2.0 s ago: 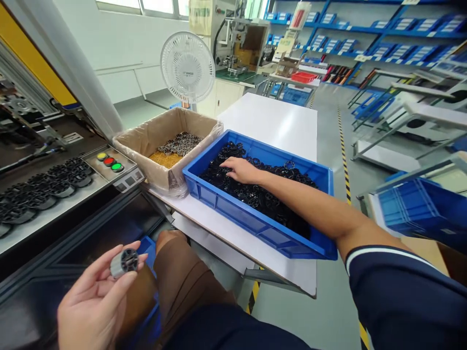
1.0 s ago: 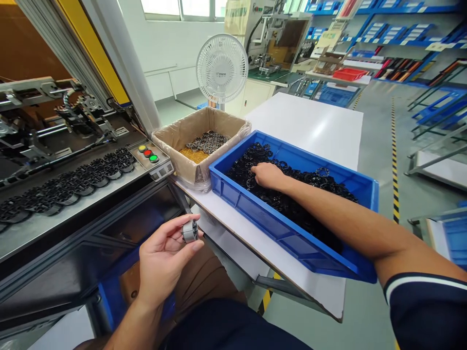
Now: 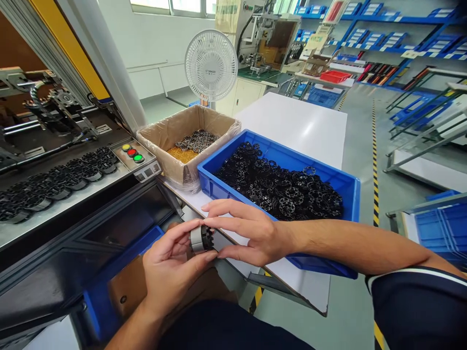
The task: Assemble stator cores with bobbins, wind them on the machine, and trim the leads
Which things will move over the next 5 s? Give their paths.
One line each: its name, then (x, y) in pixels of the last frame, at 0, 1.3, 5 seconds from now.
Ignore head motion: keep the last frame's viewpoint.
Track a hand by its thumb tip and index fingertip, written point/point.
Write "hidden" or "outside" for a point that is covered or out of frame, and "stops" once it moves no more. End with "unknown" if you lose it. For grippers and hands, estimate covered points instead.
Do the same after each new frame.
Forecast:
grey steel stator core: (198, 239) (207, 243) hidden
black plastic bobbin: (207, 237) (212, 249) hidden

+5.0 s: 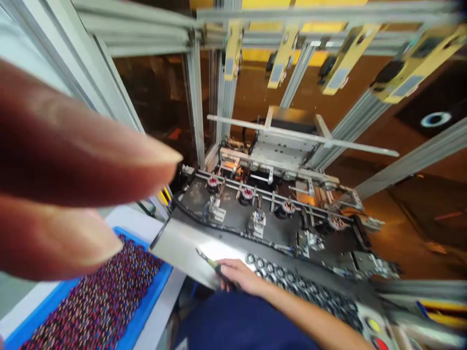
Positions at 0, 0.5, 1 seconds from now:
green-handled wire cutters: (214, 266) (196, 217) (199, 193)
right hand: (214, 273)/(210, 279) (188, 214)/(188, 217) (196, 187)/(197, 188)

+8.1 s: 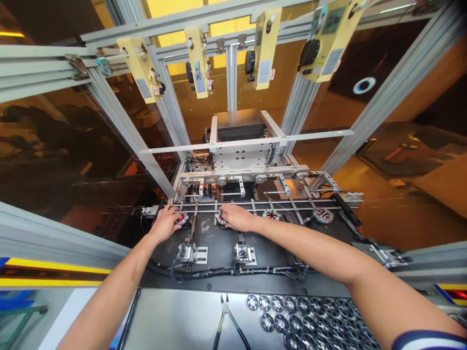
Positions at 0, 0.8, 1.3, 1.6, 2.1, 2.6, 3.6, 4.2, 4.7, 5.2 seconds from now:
red-wire wound stator: (180, 219) (181, 218) (155, 257) (171, 326) (179, 316) stops
red-wire wound stator: (223, 218) (226, 215) (236, 336) (195, 319) (193, 315) stops
copper-wire wound stator: (272, 215) (272, 215) (272, 215) (272, 215) (272, 215) (270, 215) (281, 244) (262, 273) (259, 278) (172, 321)
copper-wire wound stator: (323, 215) (323, 215) (323, 215) (323, 215) (323, 215) (325, 215) (328, 214) (328, 211) (328, 211) (282, 290)
left hand: (181, 225)/(181, 219) (181, 223)/(181, 218) (162, 264)/(160, 260) (178, 327)/(177, 324) (182, 316)/(177, 303) (266, 221)/(274, 213) (286, 254)/(289, 247) (256, 283)/(256, 257) (252, 285)/(248, 258) (180, 329)/(162, 304)
right hand: (224, 226)/(221, 219) (217, 217)/(213, 213) outside/(236, 344) (201, 327)/(197, 328) (293, 282)/(282, 271) (329, 218)/(326, 210) (321, 217)/(318, 210) (320, 218)/(316, 211) (319, 216)/(315, 210) (290, 293)/(282, 291)

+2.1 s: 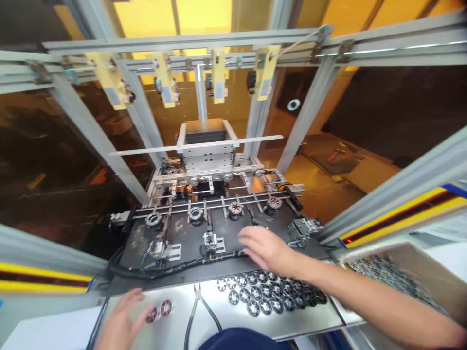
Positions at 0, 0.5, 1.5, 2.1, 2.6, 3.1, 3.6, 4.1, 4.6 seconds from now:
copper-wire wound stator: (236, 207) (235, 207) (234, 221) (217, 242) (214, 245) (143, 310) (150, 327) stops
copper-wire wound stator: (274, 202) (275, 201) (277, 201) (277, 199) (276, 199) (236, 252) (163, 325) stops
unwound stator with black bobbin: hidden hidden hidden hidden hidden hidden hidden (235, 299) (229, 309)
left hand: (154, 302)/(149, 295) (231, 211)/(237, 204) (236, 225)/(237, 218) (213, 249)/(209, 225) (210, 251)/(202, 225) (151, 312)/(133, 296) (150, 338)/(138, 324) outside/(138, 331) outside/(175, 340)
right hand: (246, 250)/(239, 244) (277, 204)/(276, 198) (273, 204)/(271, 199) (273, 205)/(271, 200) (272, 203)/(270, 199) (242, 257)/(236, 258) (171, 334)/(167, 330) (236, 307)/(235, 305) (229, 321)/(231, 321)

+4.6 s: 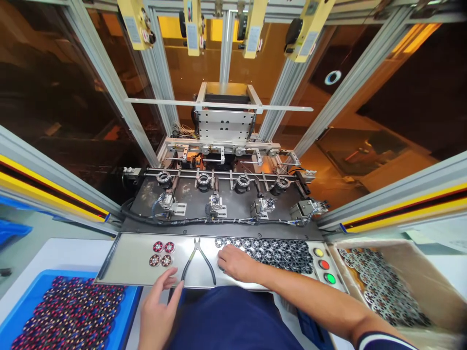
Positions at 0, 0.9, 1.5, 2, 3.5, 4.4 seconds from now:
unwound stator with black bobbin: (223, 260) (180, 275) (186, 280) (175, 235) (163, 178) (164, 176)
left hand: (183, 283)/(175, 271) (167, 280)/(172, 263) unknown
right hand: (222, 268)/(223, 268) (183, 284)/(181, 274) (193, 289)/(191, 289) (178, 238)/(177, 242) (173, 181)/(162, 178) (241, 240)/(230, 227)

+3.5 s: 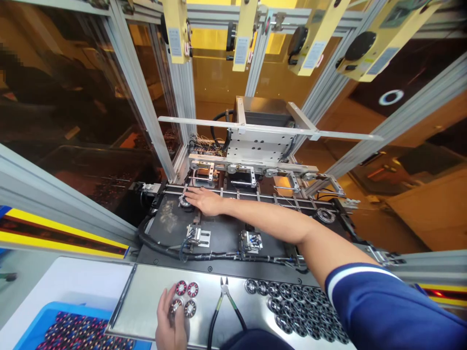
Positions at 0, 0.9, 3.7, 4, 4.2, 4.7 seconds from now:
unwound stator with black bobbin: hidden (242, 288) (232, 204) stops
left hand: (176, 304)/(165, 289) (255, 304)/(258, 294) (229, 320)/(220, 304) (236, 329)/(231, 309) (271, 338)/(279, 322) (275, 341)/(275, 336)
right hand: (197, 206)/(185, 201) (299, 310)/(286, 292) (234, 208)/(229, 202) (248, 212)/(231, 208) (245, 211)/(231, 208) (274, 236)/(260, 222)

